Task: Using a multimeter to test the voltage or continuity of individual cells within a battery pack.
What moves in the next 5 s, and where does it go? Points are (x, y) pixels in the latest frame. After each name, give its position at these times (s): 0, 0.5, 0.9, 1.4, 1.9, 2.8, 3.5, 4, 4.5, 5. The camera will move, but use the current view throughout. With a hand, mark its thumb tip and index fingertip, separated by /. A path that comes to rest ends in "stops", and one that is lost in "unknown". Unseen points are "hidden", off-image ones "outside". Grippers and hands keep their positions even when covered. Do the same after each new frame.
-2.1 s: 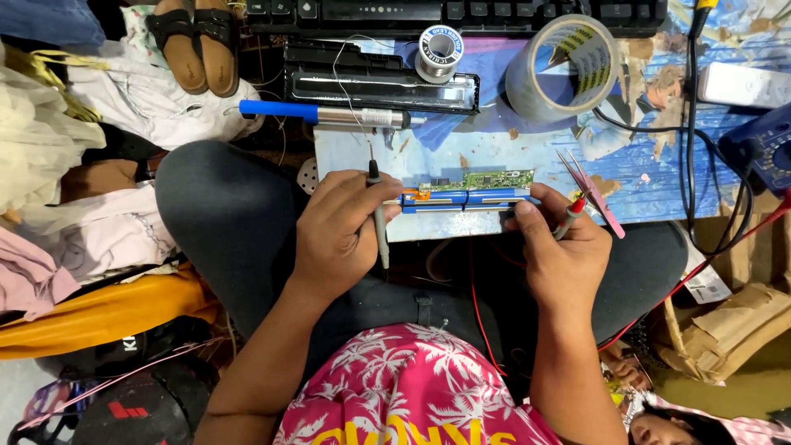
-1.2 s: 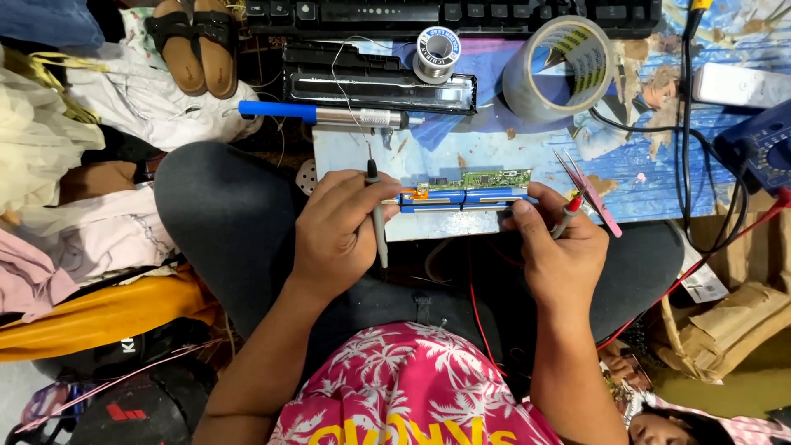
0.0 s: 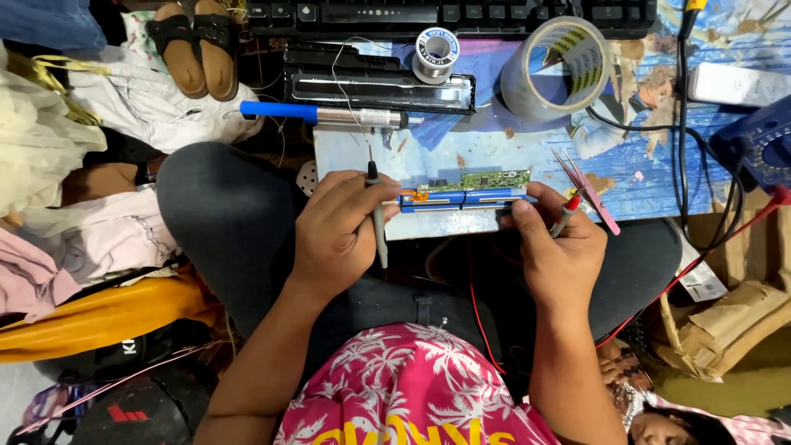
blue battery pack with circuit board: (465, 195) (464, 195) (462, 198) (433, 207) (433, 208) (432, 205) (433, 198) stops
gray multimeter probe with black tip: (378, 216) (378, 219) (385, 227) (387, 244) (399, 247) (388, 222) (391, 211) (413, 214) (415, 212) (405, 222)
gray multimeter probe with red tip: (565, 216) (564, 218) (566, 224) (573, 237) (563, 233) (558, 234) (551, 222) (551, 223) (548, 227) (564, 223)
left hand: (391, 199)/(399, 188) (392, 198)/(402, 194) (389, 201)/(407, 207) (381, 224)/(409, 239) (415, 231)/(417, 228) (403, 215)/(407, 188) (408, 202)/(412, 179) (427, 217)/(430, 186) (428, 211)/(433, 183) (434, 228)/(424, 180)
right hand: (517, 204)/(527, 187) (522, 208)/(531, 186) (522, 214)/(529, 190) (537, 231)/(531, 210) (510, 229)/(526, 206) (508, 220)/(524, 203) (507, 214)/(524, 205) (508, 214)/(526, 203) (505, 214)/(525, 204) (529, 222)/(542, 198)

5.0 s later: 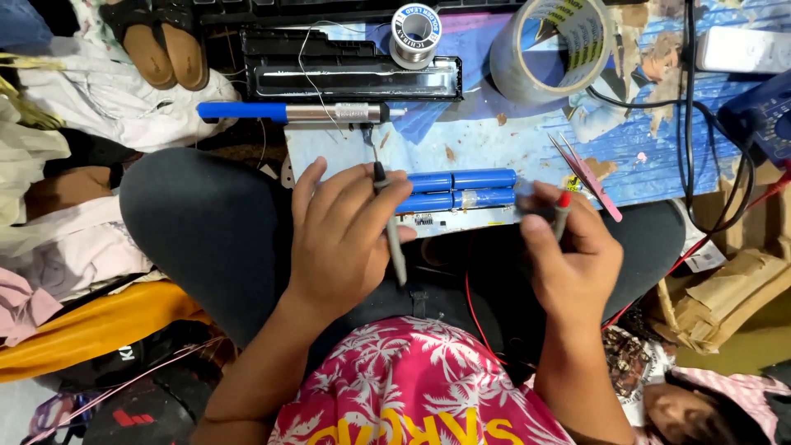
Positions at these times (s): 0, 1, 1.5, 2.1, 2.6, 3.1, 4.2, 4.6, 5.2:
gray multimeter probe with black tip: (391, 227) (372, 355) (327, 324) (334, 282) (357, 269) (359, 260) (362, 260) (366, 259) (373, 257)
gray multimeter probe with red tip: (561, 215) (487, 337) (519, 317) (527, 260) (499, 257) (494, 252) (501, 246) stops
left hand: (422, 231)/(408, 181) (425, 330)/(438, 313) (385, 293)/(386, 282) (390, 238)/(394, 235) (403, 227)/(405, 229) (409, 224)/(410, 221) (413, 224)/(407, 232) stops
right hand: (524, 215)/(537, 188) (455, 330)/(456, 312) (494, 311)/(489, 292) (475, 242)/(477, 236) (455, 237)/(455, 233) (452, 234)/(449, 227) (469, 231)/(455, 230) (467, 233)/(455, 229) (459, 232)/(456, 225)

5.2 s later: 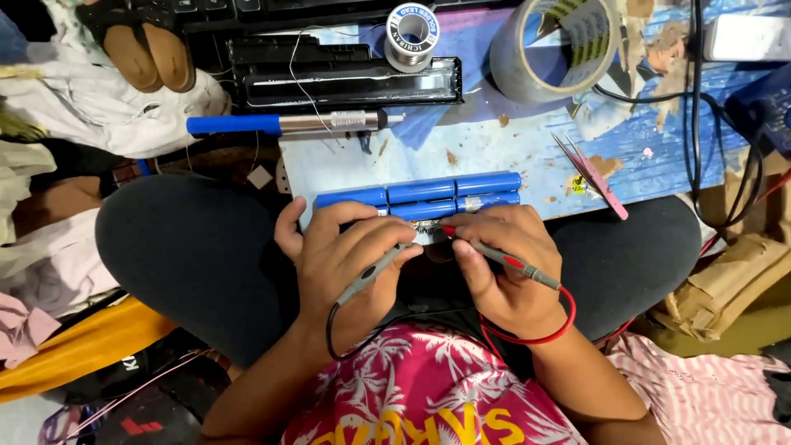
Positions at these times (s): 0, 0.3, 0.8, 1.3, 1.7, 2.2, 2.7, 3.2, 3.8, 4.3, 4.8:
gray multimeter probe with black tip: (372, 271) (370, 273) (370, 273) (387, 283) (386, 283) (380, 284) stops

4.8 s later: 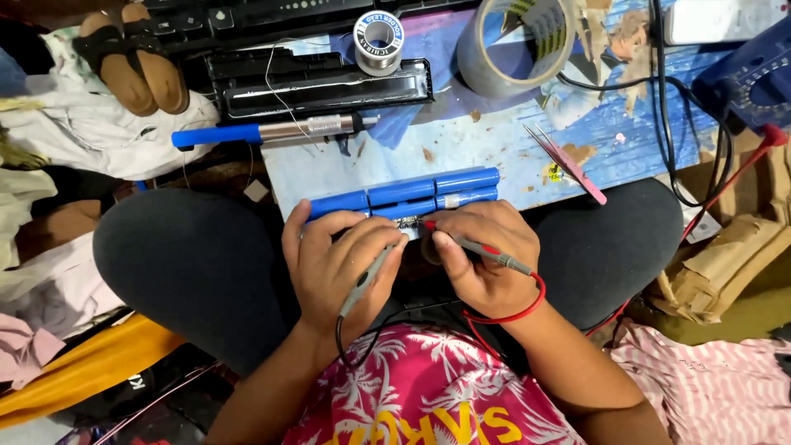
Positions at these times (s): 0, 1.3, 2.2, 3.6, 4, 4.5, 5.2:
left hand: (404, 236)/(396, 238) (402, 237)/(401, 238) (405, 235)/(401, 237) (403, 235)/(401, 237) (401, 232)/(400, 238) (391, 221)/(399, 221) (403, 228)/(404, 229)

